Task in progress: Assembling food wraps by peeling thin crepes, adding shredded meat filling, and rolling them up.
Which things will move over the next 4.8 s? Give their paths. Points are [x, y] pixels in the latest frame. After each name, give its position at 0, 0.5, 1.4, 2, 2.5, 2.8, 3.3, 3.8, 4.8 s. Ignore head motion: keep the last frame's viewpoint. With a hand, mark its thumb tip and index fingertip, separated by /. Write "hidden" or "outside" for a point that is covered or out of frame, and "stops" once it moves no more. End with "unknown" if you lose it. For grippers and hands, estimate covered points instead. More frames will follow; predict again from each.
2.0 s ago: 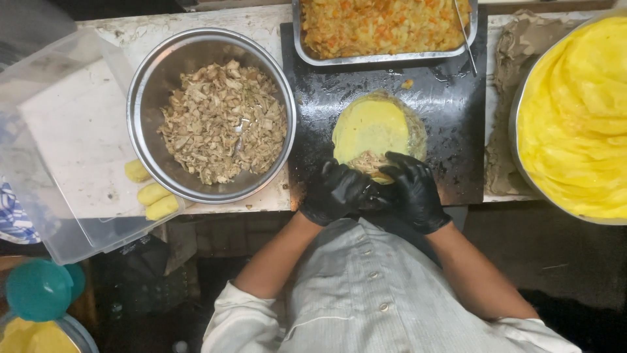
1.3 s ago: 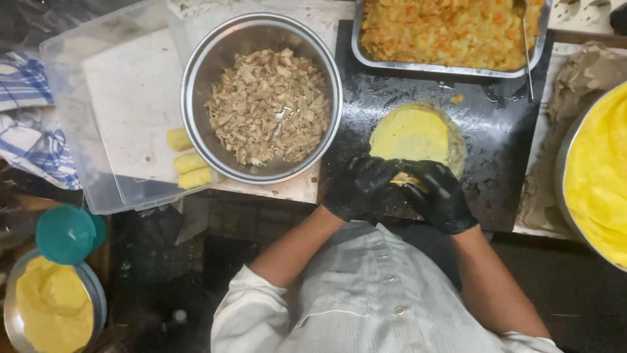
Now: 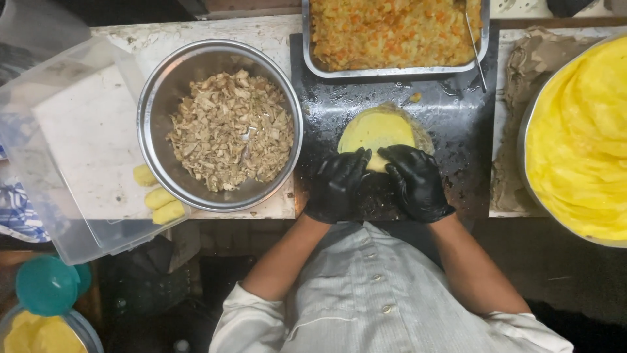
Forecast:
yellow crepe wrap: [378, 140] [377, 140] [380, 143] [375, 145] [387, 141] [388, 139] [388, 129] [387, 133] [389, 117]
left hand: [374, 176]/[370, 156] [375, 175]/[377, 156] [343, 169]/[351, 158] [361, 189]/[372, 174] [370, 184]/[377, 168] [378, 169]/[389, 150] [375, 148]/[355, 108] [378, 159]/[384, 136] [380, 110]/[374, 102]
right hand: [387, 164]/[383, 153] [387, 168]/[390, 148] [411, 176]/[416, 167] [403, 185]/[401, 176] [389, 183]/[390, 174] [386, 170]/[385, 152] [402, 150]/[427, 125] [397, 157]/[401, 140] [396, 100]/[404, 91]

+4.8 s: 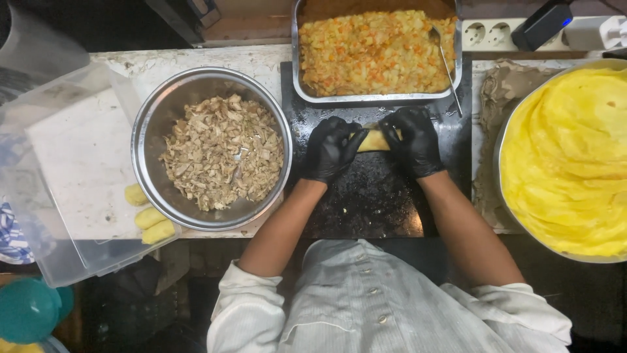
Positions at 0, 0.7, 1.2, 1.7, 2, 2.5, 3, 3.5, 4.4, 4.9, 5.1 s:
yellow crepe wrap: [373, 140] [372, 149] [383, 147] [334, 241] [102, 210] [142, 162] [151, 180] [145, 180] [136, 180] stops
steel bowl of shredded meat: [212, 149] [212, 149] [212, 149] [212, 149] [212, 149] [212, 149] [212, 149] [212, 149] [204, 145] [201, 126] [199, 125]
left hand: [365, 134]/[359, 126] [372, 156]/[367, 136] [380, 165]/[375, 135] [313, 268]/[316, 249] [93, 248]/[90, 244] [120, 191]/[123, 169] [127, 200]/[136, 185] [133, 193]/[136, 170] [166, 200]/[158, 205] [185, 186]/[159, 175] [189, 191]/[179, 178]
right hand: [380, 124]/[387, 116] [370, 158]/[370, 136] [372, 161]/[374, 134] [385, 234]/[377, 212] [319, 227]/[304, 203] [309, 230]/[296, 216] [309, 228]/[298, 215] [314, 230]/[302, 212] [371, 283]/[356, 268] [352, 254]/[344, 233] [370, 259]/[368, 235]

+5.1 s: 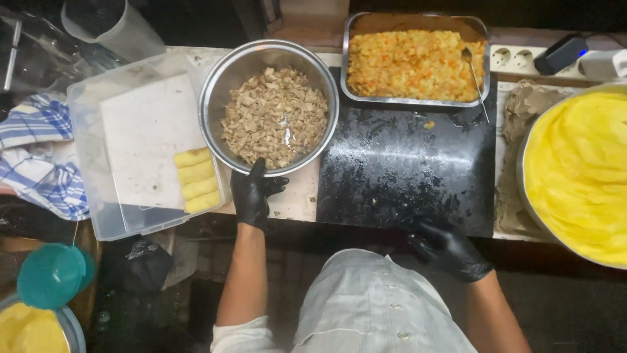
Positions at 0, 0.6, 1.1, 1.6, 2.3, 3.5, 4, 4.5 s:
steel bowl of shredded meat: [269, 108] [283, 118] [294, 130] stops
clear plastic container: [149, 144] [149, 144] [149, 144] [150, 149] [169, 142] stops
yellow crepe wrap: hidden hidden hidden hidden hidden [622, 132] outside outside
left hand: [260, 157]/[247, 150] [291, 171]/[270, 160] [315, 193]/[303, 173] [224, 195]/[224, 210] [268, 222]/[257, 214] outside outside outside
right hand: [410, 242]/[408, 221] [410, 265]/[405, 245] [406, 254]/[395, 243] [420, 249]/[412, 235] [555, 242]/[559, 225] outside outside outside

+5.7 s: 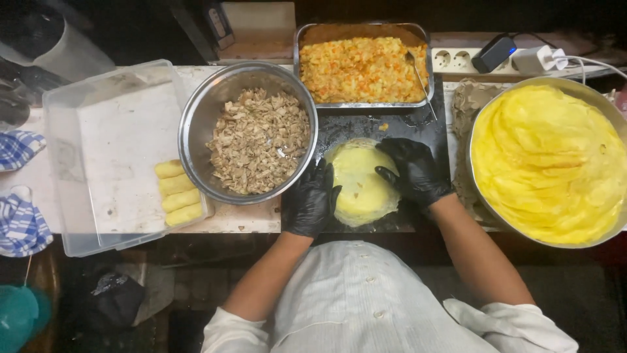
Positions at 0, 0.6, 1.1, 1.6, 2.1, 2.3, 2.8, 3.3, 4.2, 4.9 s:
portion of orange vegetable filling: hidden hidden hidden hidden hidden [388, 84] [353, 195] [349, 203] [357, 200] [358, 200]
left hand: [338, 187]/[331, 163] [328, 190]/[325, 163] [326, 195]/[324, 167] [329, 194]/[325, 166] [330, 192]/[326, 165] [330, 192]/[326, 166] [327, 188]/[327, 166] [348, 207]/[347, 186] [350, 213]/[348, 191] [347, 205]/[347, 190]
right hand: [378, 168]/[377, 146] [412, 161]/[406, 142] [394, 110]/[396, 80] [392, 107]/[388, 84] [384, 109]/[377, 97] [380, 93]/[375, 76] [358, 188]/[348, 176] [353, 218]/[351, 201] [371, 211]/[370, 203] [380, 207]/[377, 200]

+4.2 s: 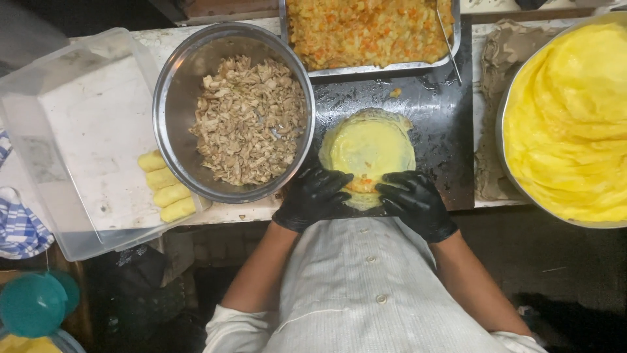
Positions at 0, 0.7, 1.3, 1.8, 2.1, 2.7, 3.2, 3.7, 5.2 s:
handful of shredded meat: hidden hidden hidden hidden hidden [321, 105] [344, 168] [362, 170] [376, 173]
left hand: [355, 207]/[353, 183] [352, 197]/[351, 182] [335, 220]/[335, 188] [343, 226]/[334, 180] [324, 183]/[308, 160] [327, 184]/[329, 173] [327, 184]/[327, 162] [350, 191]/[355, 178] [363, 184]/[370, 170]
right hand: [380, 199]/[378, 191] [389, 194]/[385, 188] [291, 141]/[284, 128] [274, 110]/[276, 104] [267, 111]/[261, 110] [310, 128]/[301, 103] [351, 179]/[340, 159] [382, 188]/[378, 170] [394, 183]/[382, 170]

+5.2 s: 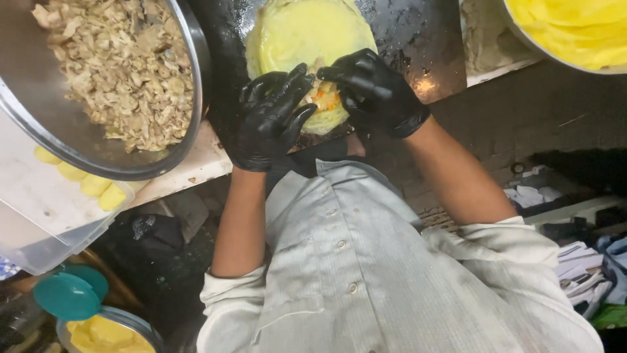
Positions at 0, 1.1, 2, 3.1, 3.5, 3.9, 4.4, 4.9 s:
handful of shredded meat: [319, 83] [303, 98] stops
left hand: [310, 102]/[307, 81] [312, 146]/[284, 102] [279, 135]/[272, 118] [243, 144]/[244, 119] [251, 139]/[249, 113] [257, 139]/[250, 114] [227, 173]/[222, 165] [96, 106]/[60, 100]
right hand: [351, 88]/[326, 76] [340, 105]/[329, 95] [124, 38]/[131, 24] [157, 5]/outside [72, 21]/[110, 27] [109, 32]/[92, 31] [112, 66]/[59, 28] [104, 112]/[70, 83]

